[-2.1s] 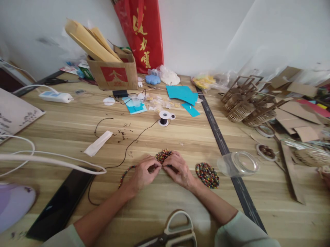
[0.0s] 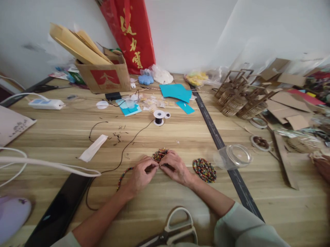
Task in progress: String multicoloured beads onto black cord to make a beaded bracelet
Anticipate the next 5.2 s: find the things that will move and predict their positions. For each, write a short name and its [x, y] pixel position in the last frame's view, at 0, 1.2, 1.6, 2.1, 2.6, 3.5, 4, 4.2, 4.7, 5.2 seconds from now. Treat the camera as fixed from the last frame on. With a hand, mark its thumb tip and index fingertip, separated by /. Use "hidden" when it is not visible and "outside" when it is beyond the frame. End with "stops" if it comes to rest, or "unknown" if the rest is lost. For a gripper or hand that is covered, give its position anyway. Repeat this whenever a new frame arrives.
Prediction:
black cord strung with multicoloured beads: [124, 174] [125, 173] [124, 174] [124, 174] [124, 175] [121, 180] [121, 179] [121, 180] [121, 179] [122, 177]
left hand: [156, 166]/[158, 168] [156, 166]/[158, 165] [149, 164]/[157, 161] [159, 167]/[161, 167] [156, 165]/[159, 167] [146, 157]/[146, 158] [146, 157]/[147, 159] [146, 157]/[147, 159] [148, 158]/[148, 160] [152, 161]/[153, 164]
right hand: [160, 167]/[159, 167] [161, 168]/[161, 168] [161, 168]/[159, 168] [162, 168]/[160, 168] [161, 166]/[159, 166] [159, 168]/[155, 168] [158, 169]/[155, 169] [158, 169]/[152, 166] [160, 167]/[155, 167] [164, 164]/[160, 165]

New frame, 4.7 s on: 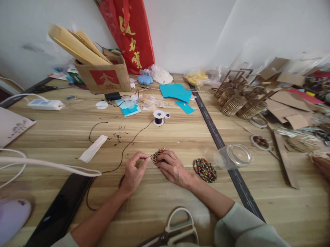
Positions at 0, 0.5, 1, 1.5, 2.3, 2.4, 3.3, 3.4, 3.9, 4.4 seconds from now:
black cord strung with multicoloured beads: [121, 180] [122, 178] [122, 176] [123, 174] [125, 174] [125, 173] [120, 173] [120, 173] [124, 175] [124, 171]
left hand: [148, 158]/[149, 160] [153, 162]/[153, 164] [151, 161]/[152, 163] [153, 165]/[154, 167] [160, 167]/[159, 171] [160, 167]/[159, 171] [149, 158]/[149, 161] [148, 157]/[147, 160] [156, 172]/[156, 176] [155, 166]/[156, 169]

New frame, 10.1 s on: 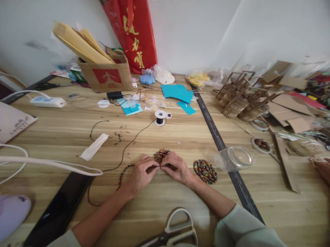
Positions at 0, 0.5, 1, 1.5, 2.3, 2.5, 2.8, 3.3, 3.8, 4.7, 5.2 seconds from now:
left hand: [158, 166]/[160, 169] [153, 164]/[158, 164] [146, 157]/[151, 156] [159, 166]/[160, 169] [159, 165]/[162, 168] [159, 166]/[161, 168] [158, 165]/[160, 169] [159, 167]/[161, 169] stops
right hand: [161, 168]/[160, 167] [163, 167]/[160, 168] [163, 167]/[160, 167] [162, 168]/[160, 165] [163, 167]/[161, 168] [163, 167]/[162, 169] [164, 167]/[160, 168] [170, 163]/[170, 165] [168, 170]/[169, 172] [165, 169]/[165, 170] [165, 169]/[164, 170]

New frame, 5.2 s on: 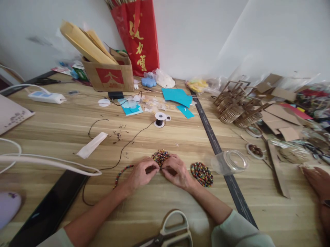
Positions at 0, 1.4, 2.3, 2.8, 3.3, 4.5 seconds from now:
left hand: [156, 169]/[158, 171] [157, 170]/[158, 172] [157, 171]/[159, 172] [157, 170]/[158, 172] [158, 170]/[158, 173] [149, 158]/[152, 162]

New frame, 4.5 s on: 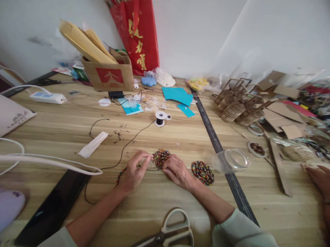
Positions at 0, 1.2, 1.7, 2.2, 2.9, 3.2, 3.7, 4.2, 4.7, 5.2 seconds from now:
left hand: [150, 157]/[153, 161] [161, 169]/[161, 172] [161, 169]/[161, 172] [159, 168]/[160, 171] [159, 168]/[159, 172] [161, 171]/[161, 175] stops
right hand: [164, 169]/[163, 172] [162, 173]/[163, 172] [164, 171]/[163, 174] [170, 165]/[167, 166] [165, 169]/[166, 170] [165, 168]/[165, 170] [165, 172]/[164, 172] stops

